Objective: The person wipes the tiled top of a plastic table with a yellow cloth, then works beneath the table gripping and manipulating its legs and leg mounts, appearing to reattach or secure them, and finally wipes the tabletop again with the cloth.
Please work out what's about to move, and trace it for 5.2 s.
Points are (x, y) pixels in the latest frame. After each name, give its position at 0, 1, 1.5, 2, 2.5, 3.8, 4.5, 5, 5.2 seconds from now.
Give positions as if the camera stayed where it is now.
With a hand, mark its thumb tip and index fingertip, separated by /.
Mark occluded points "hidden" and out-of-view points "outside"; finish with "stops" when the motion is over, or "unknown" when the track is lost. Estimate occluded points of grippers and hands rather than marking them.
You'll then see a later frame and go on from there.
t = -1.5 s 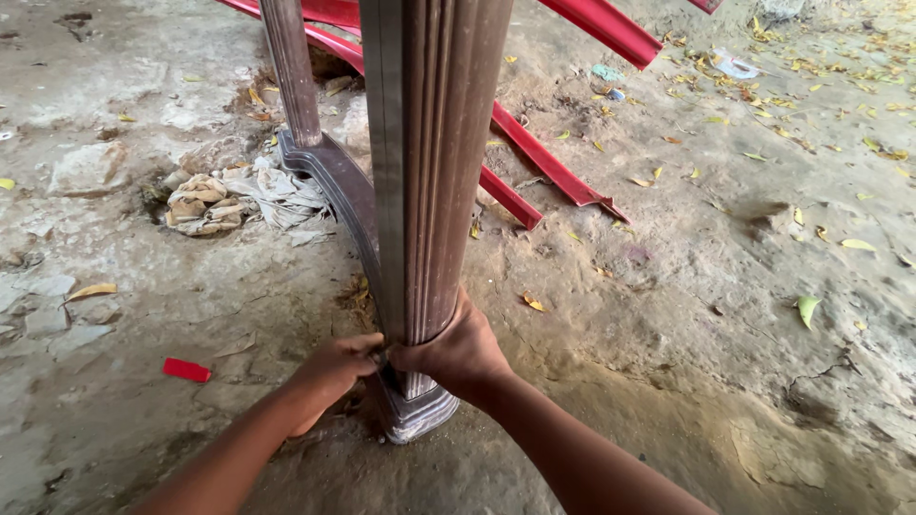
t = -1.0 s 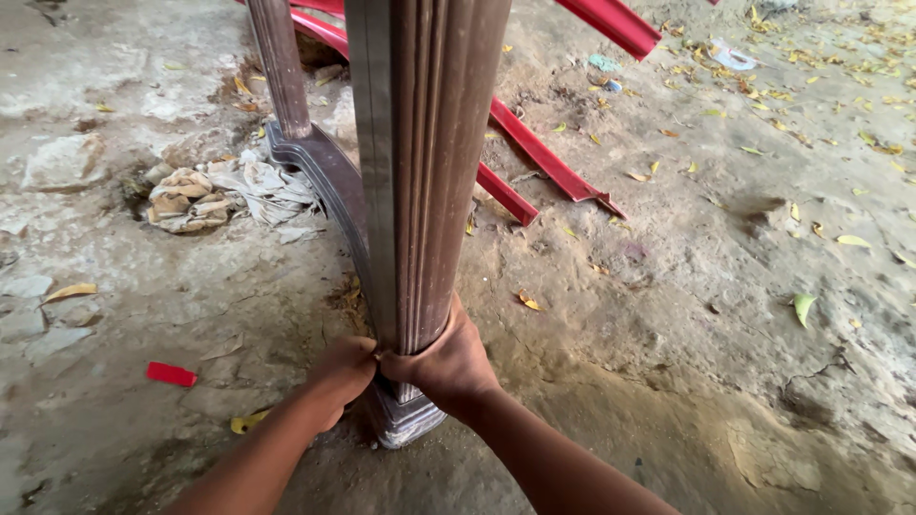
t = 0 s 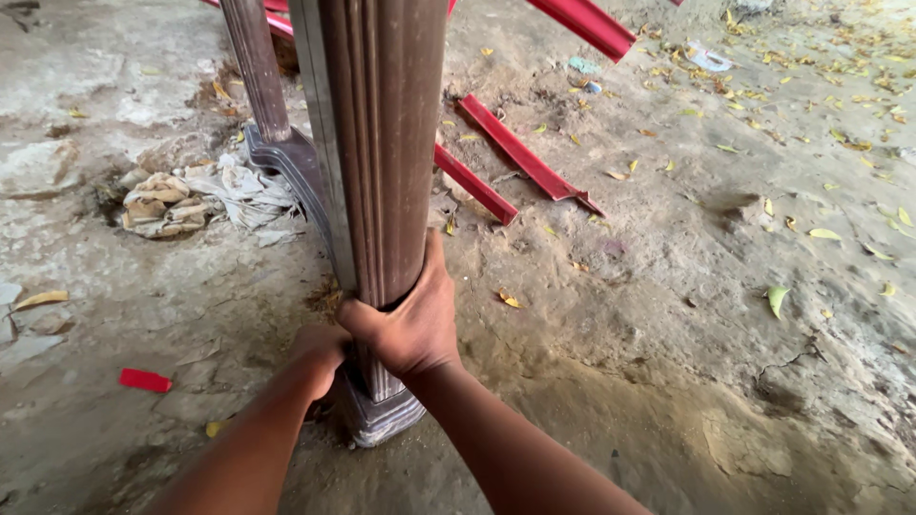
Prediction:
left hand: (359, 337)/(353, 345) (352, 342)/(357, 353) (356, 337)/(365, 346) (341, 338)/(351, 344) (355, 319)/(365, 323) (364, 353)/(376, 299) (431, 284)/(407, 248) outside outside
right hand: (350, 298)/(398, 241) (307, 236)/(412, 158) (324, 218)/(408, 164) (317, 226)/(398, 181) (335, 269)/(398, 230) (341, 332)/(402, 247) (377, 159)/(442, 81) outside outside

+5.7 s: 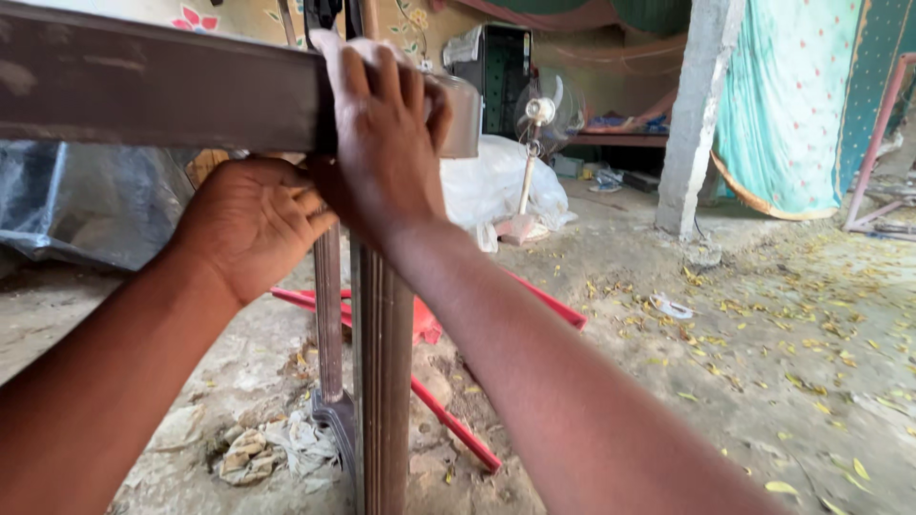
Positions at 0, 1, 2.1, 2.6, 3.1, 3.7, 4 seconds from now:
left hand: (301, 166)/(305, 142) (296, 126)/(293, 120) outside outside unknown
right hand: (303, 154)/(325, 24) (291, 124)/(327, 3) outside unknown

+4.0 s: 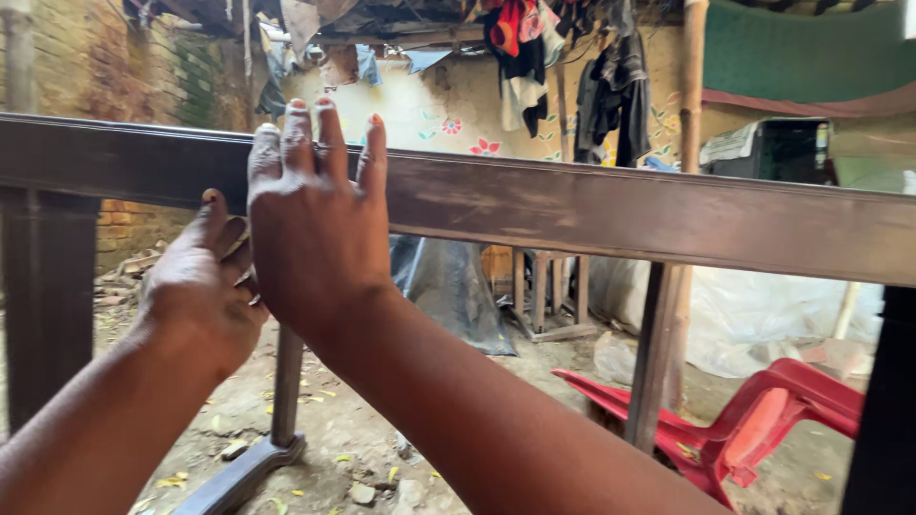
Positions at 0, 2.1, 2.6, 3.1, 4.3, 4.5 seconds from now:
left hand: (212, 199)/(252, 216) outside outside (2, 162)/outside outside outside

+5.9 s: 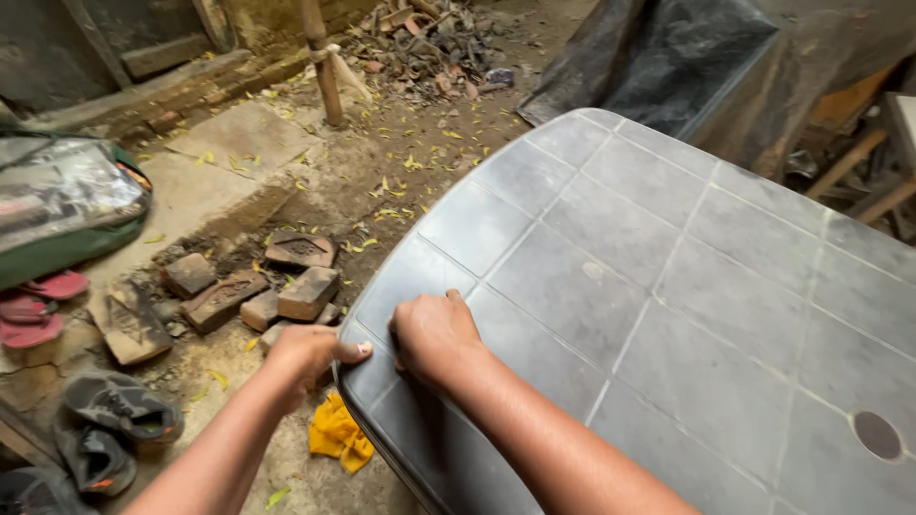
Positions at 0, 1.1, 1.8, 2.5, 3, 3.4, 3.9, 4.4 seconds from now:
left hand: (368, 354)/(361, 351) (429, 247)/(442, 198) (518, 161)/(511, 137) (592, 107)/(562, 93) (614, 108)/(605, 135) (603, 120)/(585, 142) (611, 113)/(595, 137) (598, 82)/(584, 93)
right hand: (407, 359)/(409, 348) (469, 249)/(460, 209) (529, 192)/(542, 155) (582, 155)/(607, 133) (577, 157)/(605, 142) (609, 144)/(627, 140) (610, 138)/(626, 139) (566, 185)/(568, 152)

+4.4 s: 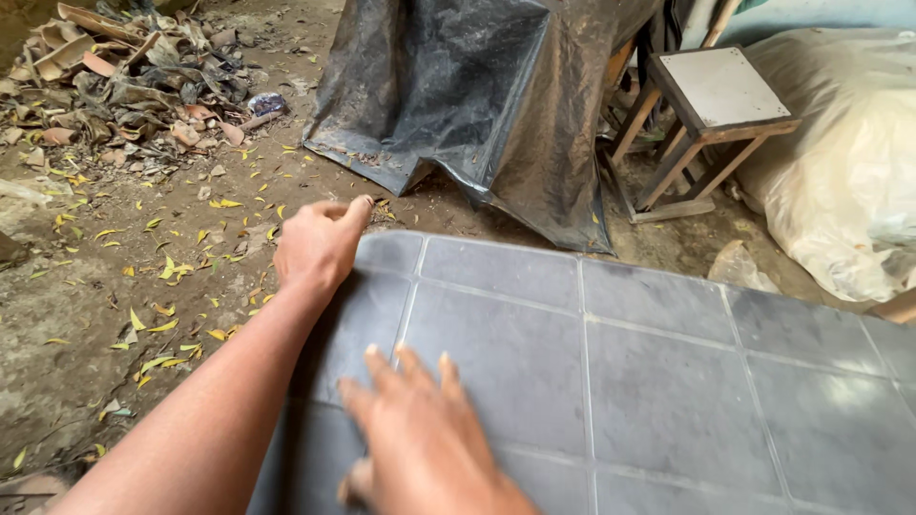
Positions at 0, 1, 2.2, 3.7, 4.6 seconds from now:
left hand: (366, 206)/(352, 216) outside outside outside outside
right hand: (373, 479)/(357, 387) outside outside outside outside

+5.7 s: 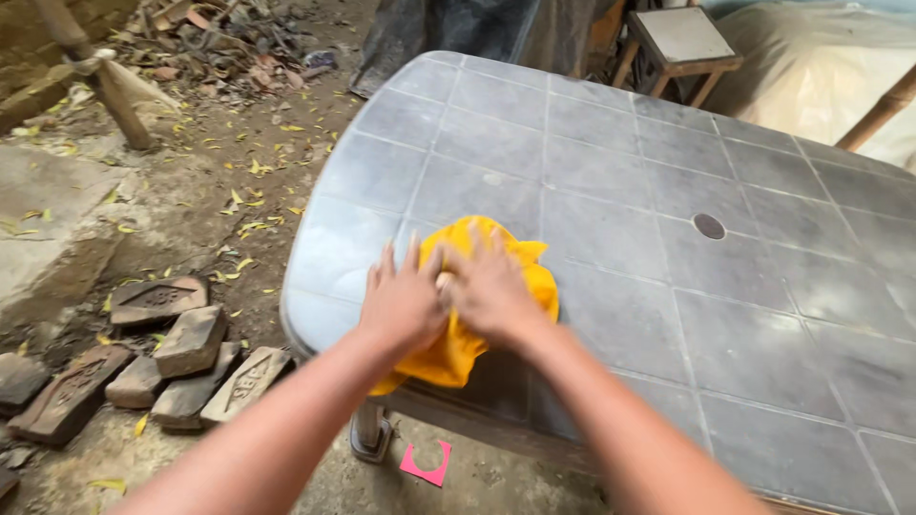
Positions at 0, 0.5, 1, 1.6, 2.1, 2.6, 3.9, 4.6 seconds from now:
yellow cloth: (465, 300) (453, 288) (458, 219) (519, 174) (441, 149) (497, 132) (665, 184) (607, 237)
left hand: (449, 288)/(435, 234) (430, 281)/(415, 244) (434, 212)/(417, 179) (511, 162)/(499, 138) (422, 137)/(412, 117) (480, 120)/(463, 102) (656, 177)/(647, 151) (596, 233)/(598, 191)
right hand: (443, 285)/(443, 238) (433, 283)/(430, 247) (438, 207)/(437, 180) (510, 169)/(522, 146) (431, 137)/(437, 119) (495, 118)/(502, 97) (666, 182)/(671, 157) (608, 240)/(604, 201)

